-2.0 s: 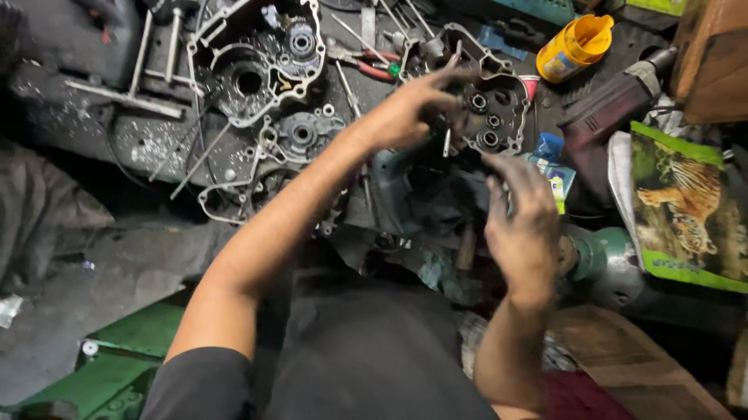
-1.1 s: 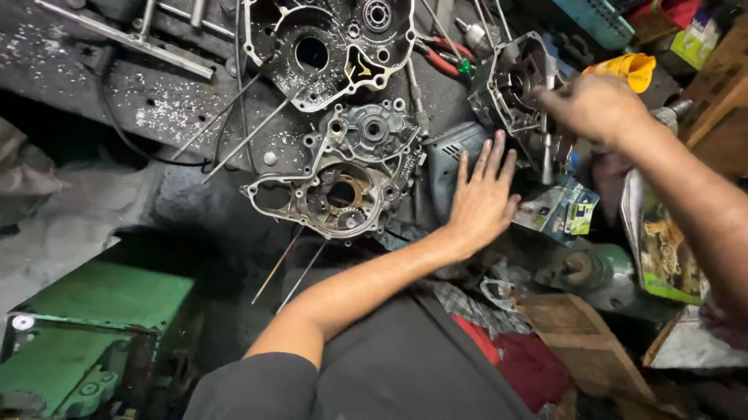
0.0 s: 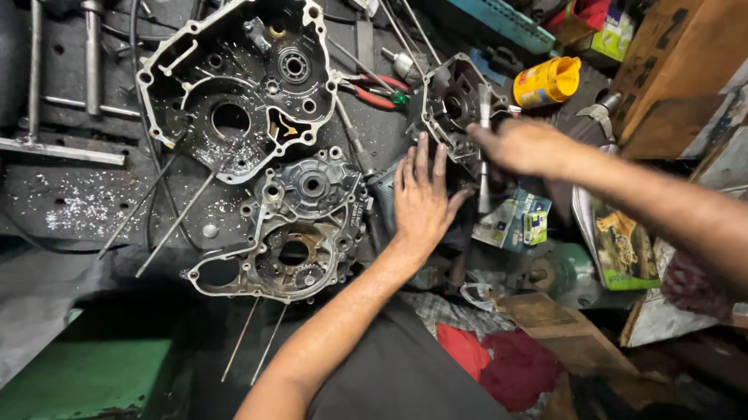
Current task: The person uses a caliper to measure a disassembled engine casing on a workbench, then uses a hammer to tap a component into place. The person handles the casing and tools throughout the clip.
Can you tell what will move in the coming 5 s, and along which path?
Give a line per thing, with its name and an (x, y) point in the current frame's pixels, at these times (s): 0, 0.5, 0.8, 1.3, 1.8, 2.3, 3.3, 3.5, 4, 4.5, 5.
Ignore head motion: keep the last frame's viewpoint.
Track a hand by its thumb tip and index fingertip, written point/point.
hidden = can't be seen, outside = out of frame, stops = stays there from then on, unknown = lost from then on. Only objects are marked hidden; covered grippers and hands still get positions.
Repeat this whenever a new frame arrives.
right hand: (471, 128)/(508, 151) (491, 138)/(526, 156) (520, 156)/(489, 134) (500, 121)/(536, 129) (518, 151)/(506, 105) (486, 162)/(471, 120) (478, 169)/(488, 132) (482, 133)/(514, 157) (499, 147)/(502, 112) (485, 145)/(521, 129) (496, 149)/(503, 101)

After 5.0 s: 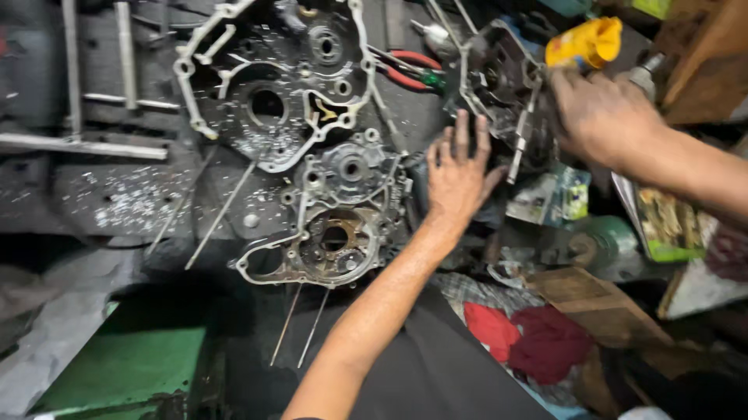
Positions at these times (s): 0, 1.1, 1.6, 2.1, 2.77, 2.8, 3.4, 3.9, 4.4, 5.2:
steel T-handle tap wrench: (524, 126) (532, 128) (540, 122) (538, 109) (517, 97) (513, 94) (507, 77) (512, 66) (532, 73) (527, 45)
left hand: (505, 169)/(483, 118) (513, 164)/(488, 117) (514, 165)/(489, 117) (516, 164)/(490, 117) (507, 166)/(484, 118) (506, 167)/(483, 118) (485, 150)/(473, 97) (486, 147)/(493, 81) (478, 145)/(475, 74) (481, 143)/(479, 75)
right hand: (540, 119)/(548, 67) (537, 145)/(533, 103) (552, 121)/(534, 78) (542, 125)/(536, 87) (508, 119)/(505, 75) (507, 121)/(498, 74) (513, 74)/(543, 83) (515, 95)/(509, 54) (480, 54)/(514, 26) (498, 69)/(514, 54)

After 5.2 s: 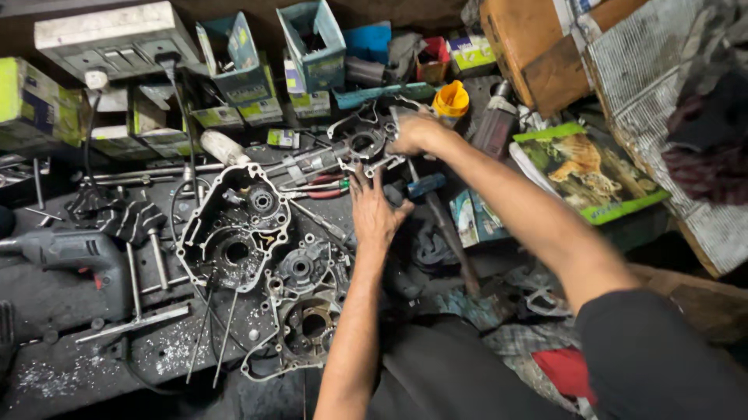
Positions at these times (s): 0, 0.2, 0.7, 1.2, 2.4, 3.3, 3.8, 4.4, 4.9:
steel T-handle tap wrench: (396, 131) (396, 140) (400, 131) hidden hidden (396, 154) (401, 154) (398, 134) (401, 137)
right hand: (384, 154)/(397, 139) (400, 161)/(373, 152) (382, 143)/(399, 123) (386, 171)/(383, 165) (411, 151)/(418, 149) (405, 153)/(389, 150) (404, 151)/(390, 147) (399, 147)/(397, 128) (401, 101)/(404, 100)

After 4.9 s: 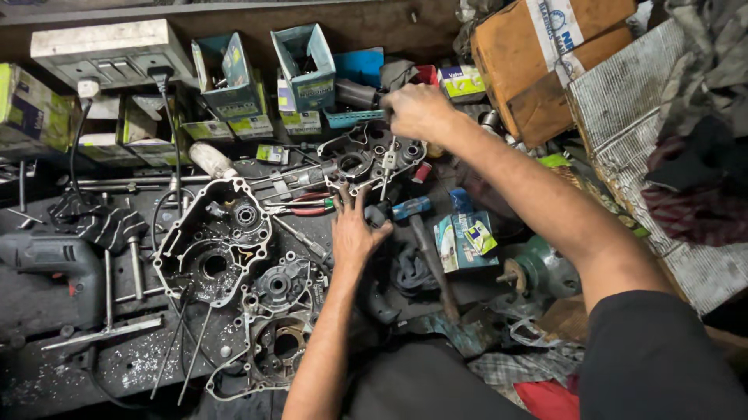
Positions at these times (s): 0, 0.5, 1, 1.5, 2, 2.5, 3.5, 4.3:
steel T-handle tap wrench: (389, 161) (392, 161) (386, 168) (380, 161) (381, 159) (387, 155) (356, 285) (365, 324)
dark blue-grey rag: (410, 268) (410, 268) (410, 268) (410, 268) (410, 268) (410, 268) (381, 275) (391, 321)
left hand: (390, 228)/(365, 185) (392, 226)/(365, 182) (405, 214)/(391, 172) (405, 201)/(389, 170) (407, 197)/(389, 159) (407, 185)/(393, 152) (368, 289)/(348, 270) (365, 340)/(359, 313)
right hand: (390, 126)/(393, 125) (389, 149)/(370, 152) (386, 173)/(367, 171) (378, 171)/(372, 156) (376, 161)/(368, 144) (374, 155)/(385, 138) (400, 299)/(395, 279) (403, 336)/(392, 303)

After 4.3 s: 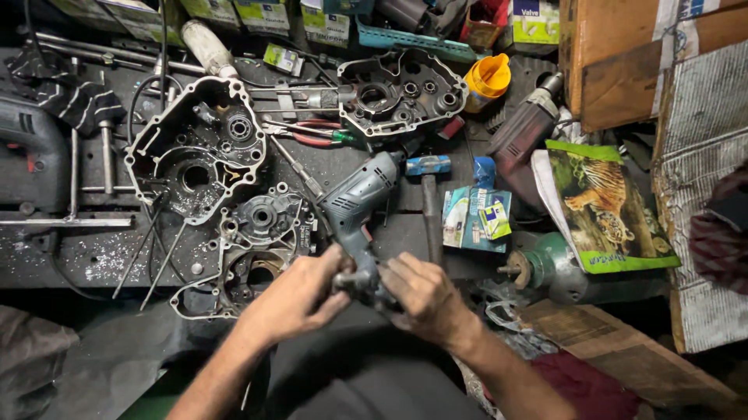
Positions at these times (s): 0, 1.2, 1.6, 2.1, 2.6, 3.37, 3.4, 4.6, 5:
steel T-handle tap wrench: (348, 282) (287, 263) (228, 236) (335, 297) (323, 307) (336, 262) (339, 259) (433, 76) (433, 85)
dark blue-grey rag: (376, 286) (403, 262) (409, 277) (373, 310) (358, 307) (407, 238) stops
left hand: (344, 299)/(344, 270) (311, 274)/(303, 274) (252, 242)/(251, 251) (313, 308)/(329, 275) (306, 310)/(322, 278) (317, 244)/(345, 237) (318, 245)/(346, 235) (257, 305)/(268, 289) (256, 296)/(268, 282)
right hand: (385, 302)/(382, 268) (417, 280)/(391, 249) (412, 276)/(408, 255) (384, 306)/(383, 309) (355, 321)/(357, 307) (338, 277)/(343, 240) (341, 273)/(347, 235) (431, 63)/(441, 50) (430, 74)/(439, 65)

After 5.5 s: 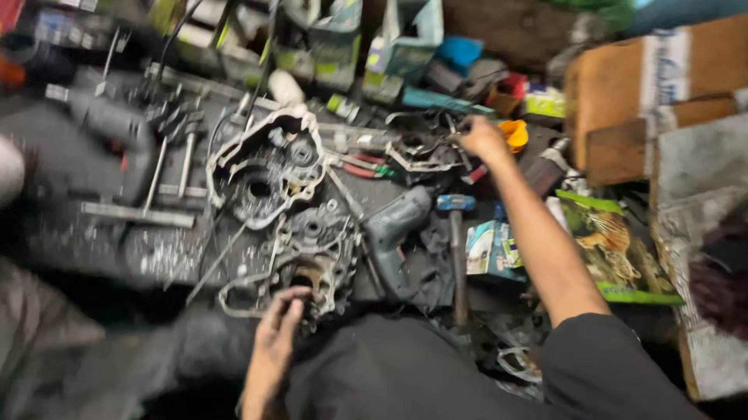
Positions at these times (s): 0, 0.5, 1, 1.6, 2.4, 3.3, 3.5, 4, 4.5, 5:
steel T-handle tap wrench: (456, 140) (433, 154) stops
dark blue-grey rag: (430, 262) (430, 262) (430, 262) (430, 262) (583, 308) (367, 316) (358, 330) (340, 342) (363, 320) (364, 316)
left hand: (298, 303)/(306, 293) (285, 360)/(230, 335) (300, 369)/(273, 361) (303, 382)/(274, 361) (307, 369)/(288, 358) (308, 365)/(290, 375) (307, 363)/(293, 363) (309, 359)/(298, 351) (308, 355)/(297, 341) (306, 356)/(294, 341)
right hand: (445, 133)/(459, 118) (431, 183)/(426, 175) (367, 314)/(352, 303) (355, 364)/(347, 356) (602, 290)/(617, 286) (346, 338)/(339, 313) (344, 361)/(332, 337) (316, 380)/(300, 357) (351, 347)/(324, 328) (357, 339)/(335, 310)

